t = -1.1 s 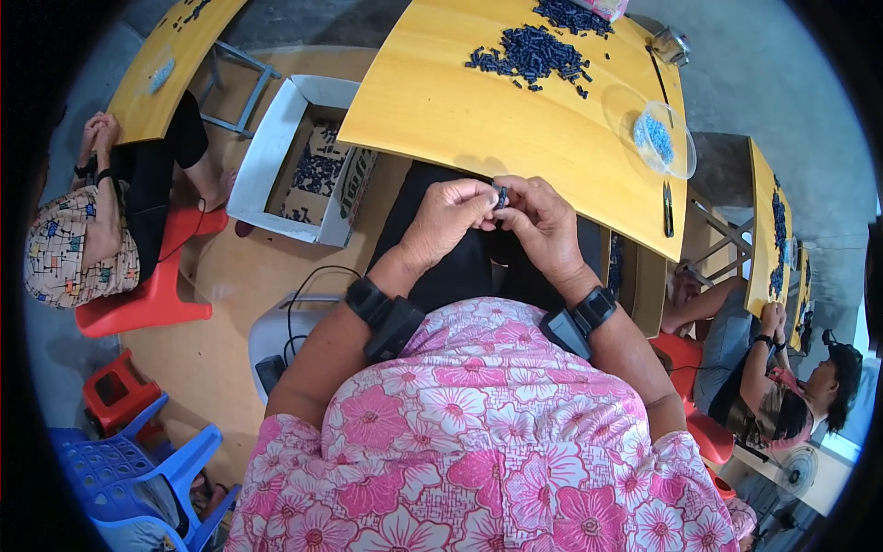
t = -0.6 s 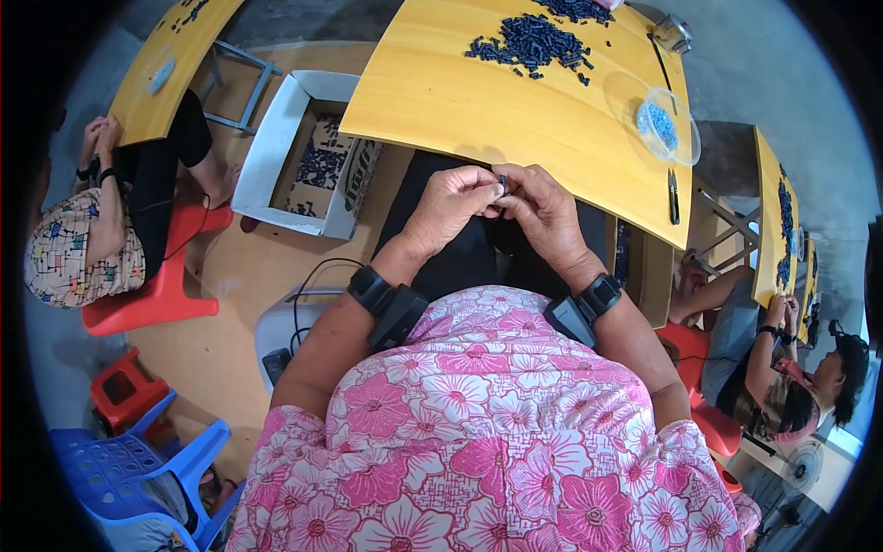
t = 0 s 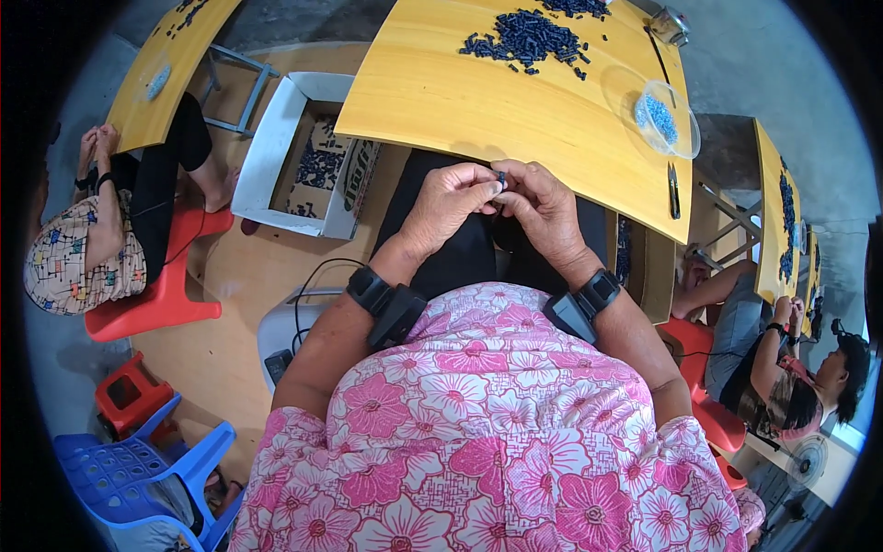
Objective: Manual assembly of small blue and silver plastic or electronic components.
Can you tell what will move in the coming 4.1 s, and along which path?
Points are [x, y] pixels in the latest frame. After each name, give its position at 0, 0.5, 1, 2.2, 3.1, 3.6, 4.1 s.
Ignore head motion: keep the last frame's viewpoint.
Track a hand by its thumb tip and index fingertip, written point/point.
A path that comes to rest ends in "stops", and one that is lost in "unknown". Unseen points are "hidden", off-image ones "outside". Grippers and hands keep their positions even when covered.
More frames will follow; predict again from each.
small dark blue cylindrical component: [502, 181] [505, 187] [505, 189] [505, 184] [506, 192] [503, 200] [501, 189]
left hand: [494, 185]/[502, 187] [499, 190]/[502, 191] [498, 192]/[502, 194] [496, 194]/[498, 189] [499, 196]/[502, 196] [496, 203]/[500, 204] [494, 195]/[500, 195]
right hand: [501, 197]/[496, 167] [513, 175]/[502, 175] [510, 177]/[500, 179] [517, 173]/[502, 198] [515, 179]/[506, 179] [513, 189]/[503, 189] [515, 179]/[500, 185]

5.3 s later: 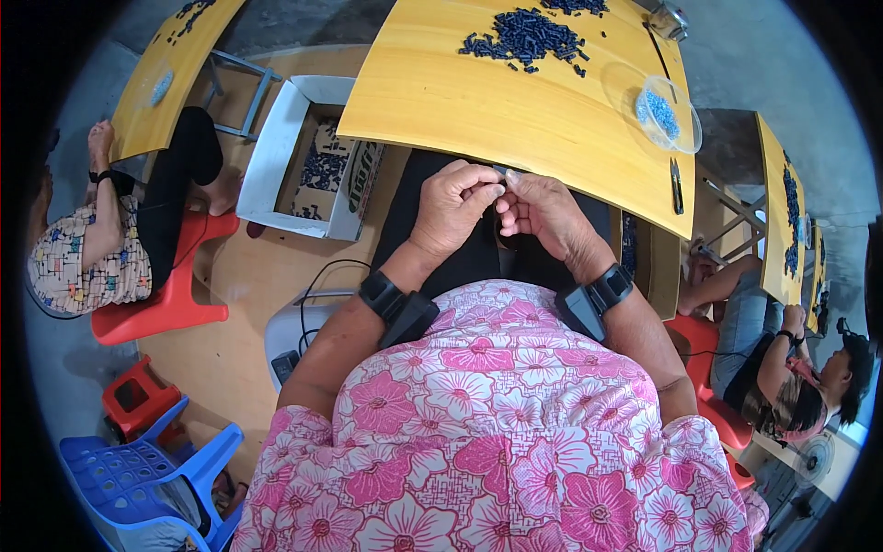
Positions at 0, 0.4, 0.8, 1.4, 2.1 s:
small dark blue cylindrical component: [502, 181] [500, 180] [495, 190] [493, 192] [549, 188]
right hand: [511, 175]/[500, 193] [507, 185]/[498, 191] [496, 199]/[493, 191] [495, 200]/[492, 190] [539, 203]/[541, 170]

